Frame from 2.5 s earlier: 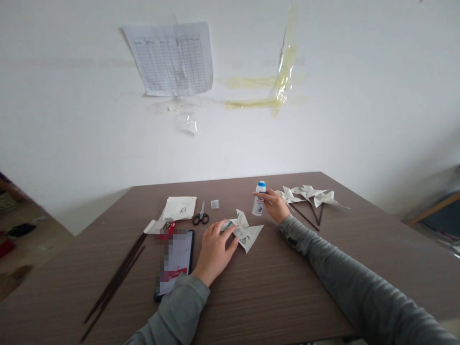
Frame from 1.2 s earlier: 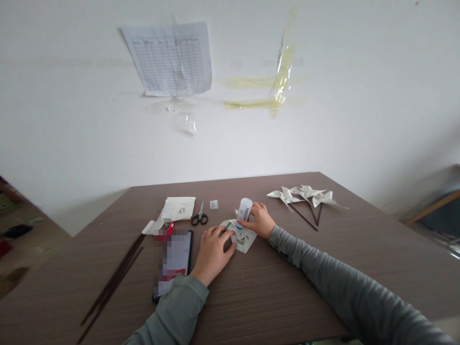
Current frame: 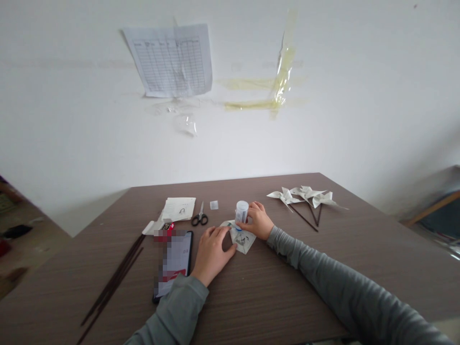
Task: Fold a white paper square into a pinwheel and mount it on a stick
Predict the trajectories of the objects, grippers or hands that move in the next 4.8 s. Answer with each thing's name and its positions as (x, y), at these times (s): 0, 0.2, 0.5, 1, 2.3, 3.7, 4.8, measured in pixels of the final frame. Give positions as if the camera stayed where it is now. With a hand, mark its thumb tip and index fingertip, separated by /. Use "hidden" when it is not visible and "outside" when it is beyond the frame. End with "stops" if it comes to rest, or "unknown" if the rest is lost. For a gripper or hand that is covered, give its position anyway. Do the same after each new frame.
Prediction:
white glue bottle with blue top: (241, 215) (243, 212) (257, 201) (254, 204) (252, 205) (224, 195) (224, 196)
white paper pinwheel without a stick: (241, 235) (241, 234) (241, 232) (241, 233) (241, 233) (228, 231) (239, 233)
left hand: (231, 244)/(231, 230) (230, 244)/(232, 231) (230, 244)/(231, 231) (230, 244)/(233, 229) (230, 242)/(232, 231) (216, 240)/(220, 229) (228, 242)/(232, 233)
right hand: (234, 224)/(243, 225) (235, 221)/(244, 222) (244, 206)/(245, 205) (256, 206)/(248, 196) (247, 209)/(255, 199) (222, 203)/(222, 191) (245, 236)/(243, 234)

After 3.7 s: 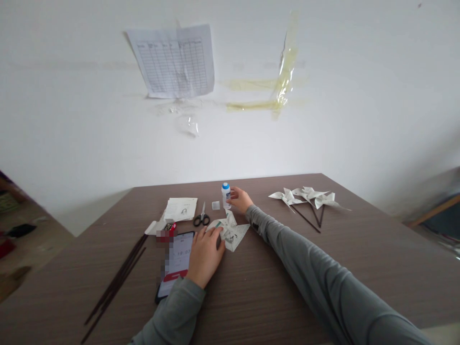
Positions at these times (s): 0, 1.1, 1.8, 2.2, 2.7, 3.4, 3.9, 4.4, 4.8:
white paper pinwheel without a stick: (231, 231) (242, 233) stops
left hand: (219, 240)/(223, 229) (231, 243)/(235, 233) (234, 244)/(237, 234) (234, 244)/(236, 235) (235, 243)/(237, 237) (235, 243)/(238, 234) (235, 243)/(238, 232) (237, 243)/(242, 232) (237, 243)/(243, 232)
right hand: (225, 203)/(225, 192) (248, 237)/(246, 234) (251, 243)/(246, 239) (257, 240)/(246, 239) (249, 233)/(244, 230) stops

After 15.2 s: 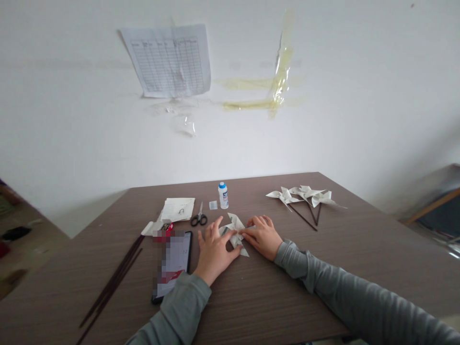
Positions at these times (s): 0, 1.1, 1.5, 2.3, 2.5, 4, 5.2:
left hand: (235, 247)/(236, 233) (235, 248)/(235, 236) (235, 247)/(235, 235) (236, 243)/(236, 228) (233, 240)/(233, 227) (171, 224)/(177, 225) (160, 222)/(165, 233)
right hand: (242, 233)/(238, 234) (242, 234)/(237, 235) (243, 233)/(236, 231) (244, 233)/(236, 231) (244, 232)/(236, 230) (247, 229)/(238, 223) (248, 229)/(240, 226)

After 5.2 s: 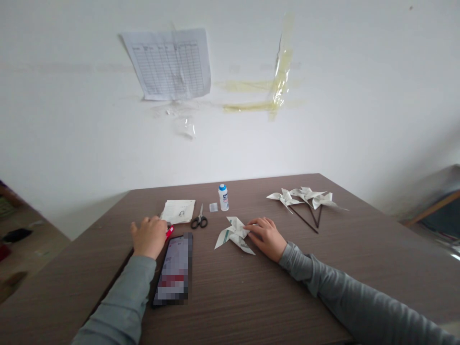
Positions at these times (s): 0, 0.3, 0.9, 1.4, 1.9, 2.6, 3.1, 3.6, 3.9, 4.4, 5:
left hand: (160, 226)/(165, 237) (162, 227)/(165, 234) (163, 229)/(166, 234) (161, 225)/(165, 230) (173, 219)/(177, 223) (227, 224)/(228, 229) (234, 229)/(236, 233) stops
right hand: (249, 233)/(240, 229) (249, 232)/(240, 229) (248, 233)/(240, 229) (249, 232)/(240, 230) (248, 232)/(240, 230) (240, 230)/(236, 229) stops

